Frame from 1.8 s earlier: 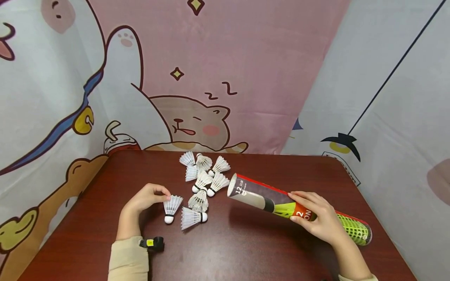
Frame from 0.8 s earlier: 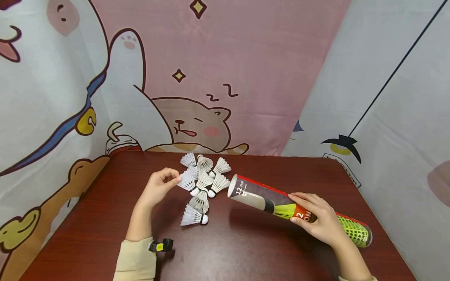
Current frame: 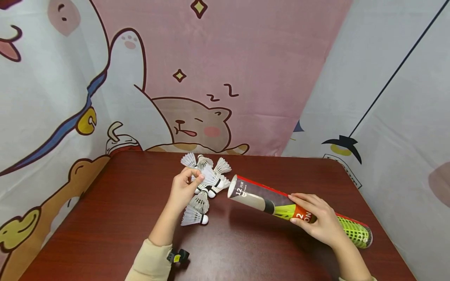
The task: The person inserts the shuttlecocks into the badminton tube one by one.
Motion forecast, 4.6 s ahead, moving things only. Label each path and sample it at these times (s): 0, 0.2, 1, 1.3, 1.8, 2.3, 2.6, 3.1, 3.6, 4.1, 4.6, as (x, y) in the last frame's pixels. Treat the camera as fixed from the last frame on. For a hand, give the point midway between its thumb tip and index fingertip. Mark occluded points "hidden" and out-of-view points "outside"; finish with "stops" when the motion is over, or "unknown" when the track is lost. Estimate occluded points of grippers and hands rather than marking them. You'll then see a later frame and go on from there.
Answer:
white shuttlecock: (210, 177) (219, 181) (230, 185) (229, 187) (228, 192) hidden hidden hidden hidden hidden hidden
left hand: (207, 178) (214, 181) (233, 192) (235, 195) (234, 201) (231, 199) (222, 190) (200, 177) (191, 176) stops

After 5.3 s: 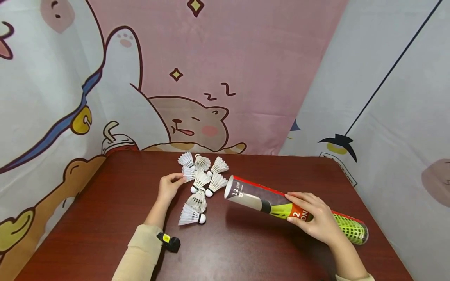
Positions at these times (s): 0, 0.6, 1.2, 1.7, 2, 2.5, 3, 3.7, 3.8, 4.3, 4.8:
white shuttlecock: (190, 173) (183, 173) (183, 167) (191, 166) (199, 169) (214, 181) (222, 185) (223, 190) (222, 191) hidden hidden
left hand: (189, 177) (181, 176) (178, 171) (186, 171) (193, 173) (208, 183) (219, 190) (226, 196) (226, 196) (228, 201) (223, 197)

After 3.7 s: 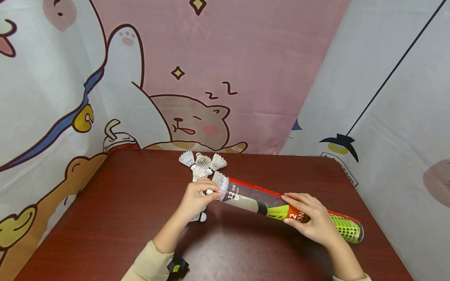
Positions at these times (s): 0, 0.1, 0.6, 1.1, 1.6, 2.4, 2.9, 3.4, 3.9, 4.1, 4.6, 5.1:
white shuttlecock: (197, 217) (197, 217) (197, 217) (197, 217) (197, 217) (197, 217) (194, 217) (188, 221) (192, 208) (192, 203) (200, 190) (209, 186)
left hand: (227, 194) (227, 195) (229, 200) (224, 195) (201, 188) (190, 204) (192, 209) (192, 208) (193, 196) (192, 191) (198, 179) (209, 177)

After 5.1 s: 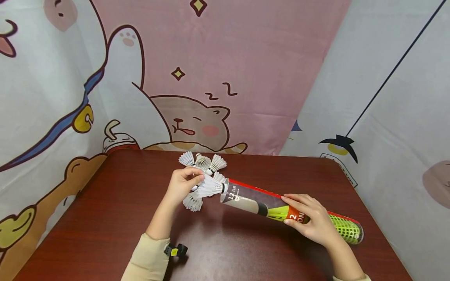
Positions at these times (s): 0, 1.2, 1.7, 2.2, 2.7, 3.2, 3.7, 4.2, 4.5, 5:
white shuttlecock: (211, 186) (222, 193) hidden hidden hidden hidden hidden hidden hidden hidden
left hand: (209, 177) (229, 187) (232, 191) (220, 185) (204, 185) (195, 193) (195, 196) (193, 195) (190, 194) (193, 188)

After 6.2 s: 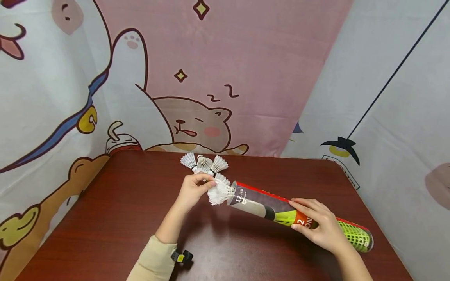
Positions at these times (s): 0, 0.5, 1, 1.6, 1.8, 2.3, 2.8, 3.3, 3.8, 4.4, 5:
white shuttlecock: (221, 191) (225, 195) (227, 197) hidden hidden hidden hidden hidden hidden hidden hidden
left hand: (220, 184) (229, 188) (234, 191) (238, 193) (238, 195) (232, 185) (213, 172) (208, 170) (206, 172) (197, 176) (197, 175)

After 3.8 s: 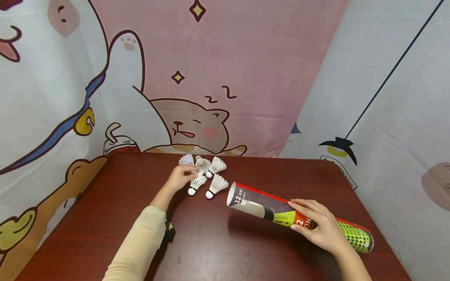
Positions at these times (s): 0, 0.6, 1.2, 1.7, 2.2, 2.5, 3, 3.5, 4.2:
white shuttlecock: (197, 183) (195, 183) (195, 179) (202, 175) (217, 184) (222, 187) (228, 189) (229, 190) hidden
left hand: (204, 173) (195, 177) (195, 176) (199, 175) (213, 185) (220, 190) (230, 194) (234, 196) (241, 199)

